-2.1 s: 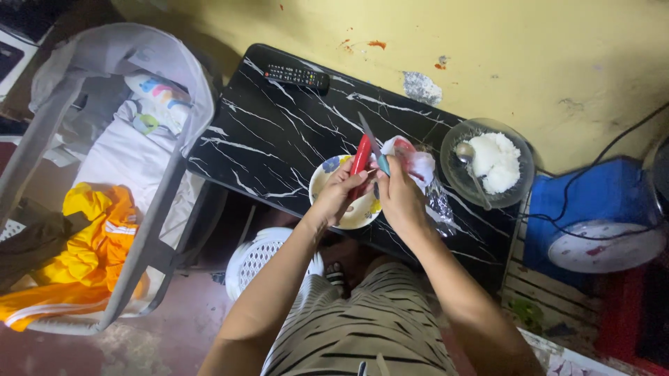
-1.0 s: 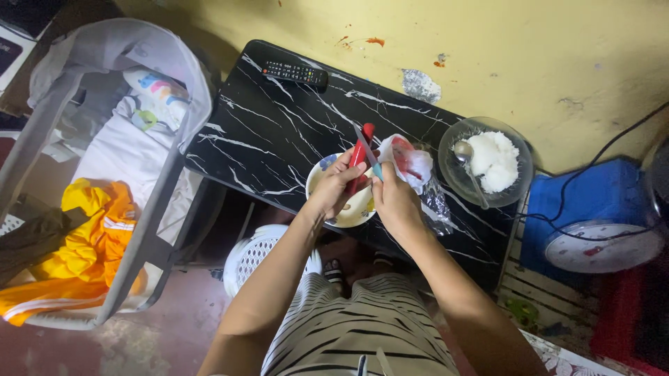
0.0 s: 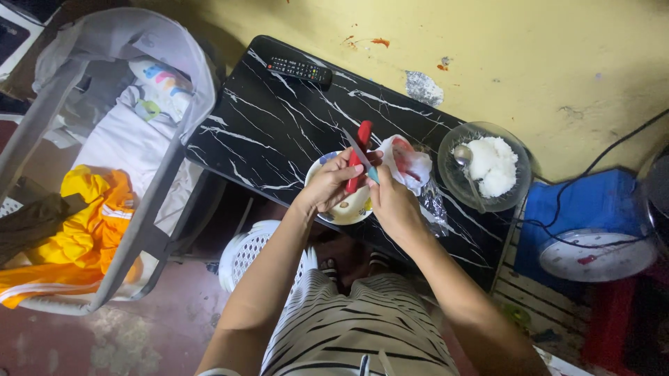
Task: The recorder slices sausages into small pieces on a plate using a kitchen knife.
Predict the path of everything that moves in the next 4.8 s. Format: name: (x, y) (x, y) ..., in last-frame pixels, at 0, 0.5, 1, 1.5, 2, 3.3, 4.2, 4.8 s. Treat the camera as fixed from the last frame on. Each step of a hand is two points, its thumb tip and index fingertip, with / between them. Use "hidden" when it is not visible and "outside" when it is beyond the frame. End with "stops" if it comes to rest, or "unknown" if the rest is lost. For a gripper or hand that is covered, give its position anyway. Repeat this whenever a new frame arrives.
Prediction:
kitchen knife with teal handle: (368, 166) (367, 170) (369, 160) (363, 170) (359, 171) (366, 129) (365, 154) (365, 159)
red sausage: (358, 157) (354, 154) (354, 141) (350, 142) (347, 140) (345, 173) (349, 173) (349, 171)
left hand: (362, 167)/(372, 148) (358, 163)/(367, 143) (354, 178)/(360, 135) (354, 176)/(358, 137) (348, 173)/(354, 134) (348, 191)/(352, 172) (355, 180)/(356, 156) (354, 177)/(355, 154)
right hand: (370, 181)/(377, 173) (370, 186)/(378, 181) (375, 175)/(378, 163) (366, 182)/(369, 159) (364, 185)/(370, 177) (356, 153)/(356, 133) (371, 165)/(374, 159) (369, 172)/(373, 170)

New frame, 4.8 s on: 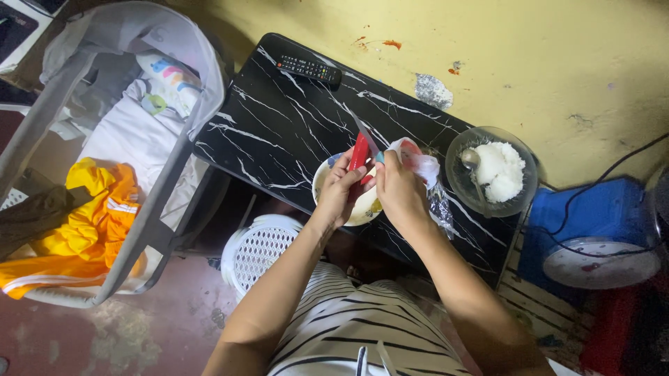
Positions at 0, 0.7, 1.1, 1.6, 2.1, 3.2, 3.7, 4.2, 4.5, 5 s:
kitchen knife with teal handle: (374, 150) (368, 155) (370, 161) (377, 156) (372, 162) (384, 162) (369, 178) (390, 186) (437, 193) (442, 190)
red sausage: (358, 162) (357, 155) (356, 157) (362, 152) (356, 150) (359, 145) (359, 139) (356, 140) (354, 181) (344, 188)
white plastic bag: (416, 162) (416, 162) (416, 162) (416, 162) (416, 162) (416, 162) (416, 162) (416, 162) (416, 162) (442, 148)
left hand: (363, 168)/(363, 145) (362, 164)/(365, 142) (360, 162)/(363, 140) (364, 179)/(362, 137) (360, 178)/(359, 136) (358, 185)/(363, 128) (354, 181)/(364, 124) (351, 181)/(358, 127) (341, 195)/(349, 165) (402, 171)/(418, 161)
right hand: (378, 164)/(382, 162) (374, 170)/(381, 167) (373, 174)/(380, 170) (383, 171)/(389, 168) (377, 172)/(381, 169) (388, 172)/(395, 169) (371, 189)/(380, 185) (393, 198)/(392, 202) (432, 198)/(432, 205) (438, 210)/(450, 191)

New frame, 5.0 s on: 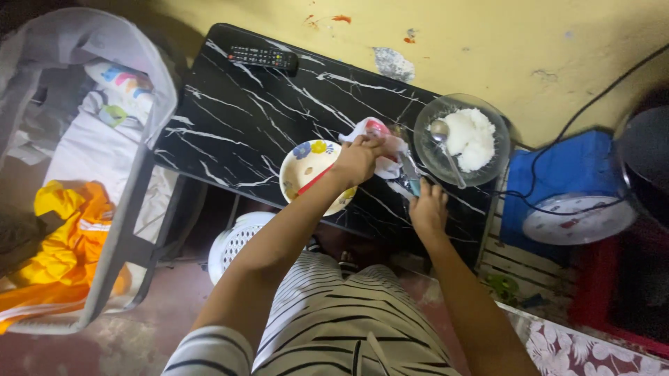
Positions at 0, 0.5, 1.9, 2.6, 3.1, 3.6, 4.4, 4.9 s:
kitchen knife with teal handle: (412, 180) hidden (413, 215) stops
red sausage: hidden (374, 160) (403, 156) (393, 154) (398, 149) (396, 163) (399, 155) (393, 160)
white plastic bag: (378, 145) (369, 150) (367, 196) stops
left hand: (372, 164)/(387, 152) (363, 168)/(360, 164) (397, 169)/(397, 153) (387, 165)/(393, 144) (398, 164)/(401, 144) (398, 173)/(409, 166) (401, 166)/(404, 147) (396, 170)/(398, 153)
right hand: (413, 198)/(423, 178) (384, 166)/(386, 158) (409, 159)/(414, 145) (412, 150)/(415, 147) (416, 142)/(415, 139) (416, 140)/(413, 137) (409, 151)/(412, 150) (401, 157)/(404, 153)

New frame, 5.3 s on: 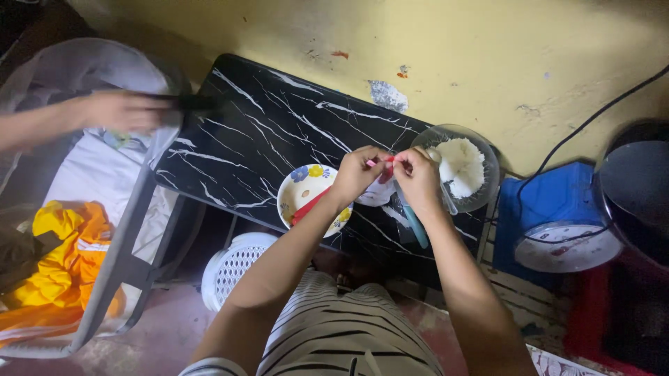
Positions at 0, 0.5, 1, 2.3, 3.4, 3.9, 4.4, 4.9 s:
left hand: (384, 164)/(390, 157) (383, 163)/(385, 159) (388, 159)/(388, 155) (377, 171)/(380, 168) (367, 159)/(370, 163) (367, 158)/(372, 158) (373, 175)/(373, 175) (378, 145)/(394, 153)
right hand: (395, 162)/(398, 160) (392, 162)/(394, 157) (397, 155)/(395, 155) (389, 168)/(387, 168) (395, 182)/(392, 181) (374, 181)/(379, 171) (376, 179)/(381, 165) (390, 164)/(385, 158)

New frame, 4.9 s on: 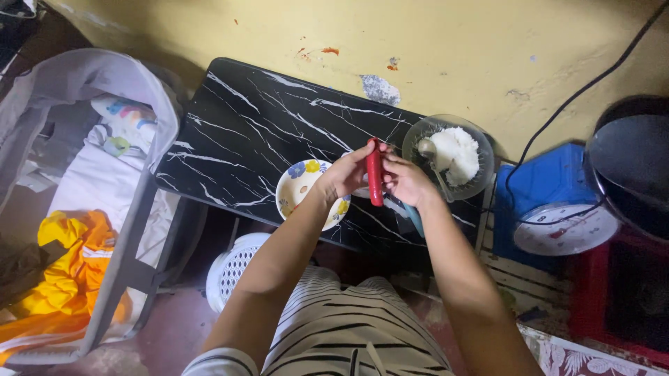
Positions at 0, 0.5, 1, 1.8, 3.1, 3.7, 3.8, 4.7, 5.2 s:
kitchen knife with teal handle: (411, 211) (411, 211) (411, 211) hidden (403, 208) (413, 211) (415, 208) (346, 154) (342, 155)
red sausage: (374, 173) (376, 169) (326, 148) (320, 165) (327, 187) (327, 197) (328, 194) (334, 183) (335, 184)
clear pinkish sausage casing: hidden hidden (370, 169) (356, 168) (364, 177) (364, 177) (364, 177) hidden hidden
left hand: (371, 141)/(388, 148) (359, 138)/(372, 145) (292, 129)/(304, 127) (297, 141)/(309, 144) (320, 172)/(335, 177) (328, 187)/(337, 190) (329, 184)/(339, 186) (341, 182)/(343, 166) (342, 182)/(346, 173)
right hand: (385, 160)/(379, 155) (380, 165)/(372, 163) (397, 178)/(395, 182) (363, 168)/(367, 169) (407, 227)/(413, 215) (424, 223)/(423, 217) (425, 222)/(422, 222) (354, 176)/(357, 162) (352, 178)/(359, 168)

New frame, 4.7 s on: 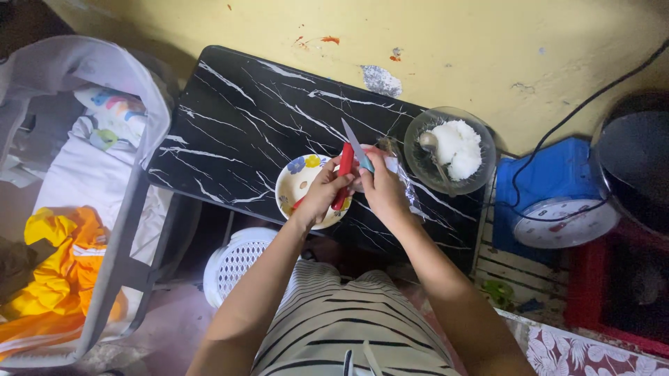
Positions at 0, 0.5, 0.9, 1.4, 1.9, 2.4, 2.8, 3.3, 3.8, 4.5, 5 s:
kitchen knife with teal handle: (361, 156) (357, 156) (360, 162) (372, 151) (358, 159) (363, 153) (361, 147) (357, 160) (359, 155) (350, 165) (352, 172)
red sausage: (343, 175) (344, 177) (342, 175) (344, 167) (345, 163) (347, 156) (343, 149) (346, 145) (344, 134) (342, 126) (340, 123)
left hand: (350, 175)/(351, 158) (351, 175)/(355, 166) (349, 172)/(355, 161) (347, 171)/(354, 158) (349, 168)/(356, 151) (352, 179)/(354, 142) (349, 174)/(350, 140) (351, 171)/(353, 136) (344, 176)/(350, 126) (339, 175)/(347, 118) (338, 173)/(345, 115)
right hand: (364, 170)/(367, 154) (361, 171)/(368, 160) (363, 177)/(370, 169) (371, 166)/(375, 153) (361, 172)/(367, 157) (366, 169)/(372, 165) (363, 158)/(360, 147) (360, 172)/(364, 158) (363, 169)/(369, 158) (354, 178)/(359, 158) (358, 185)/(365, 172)

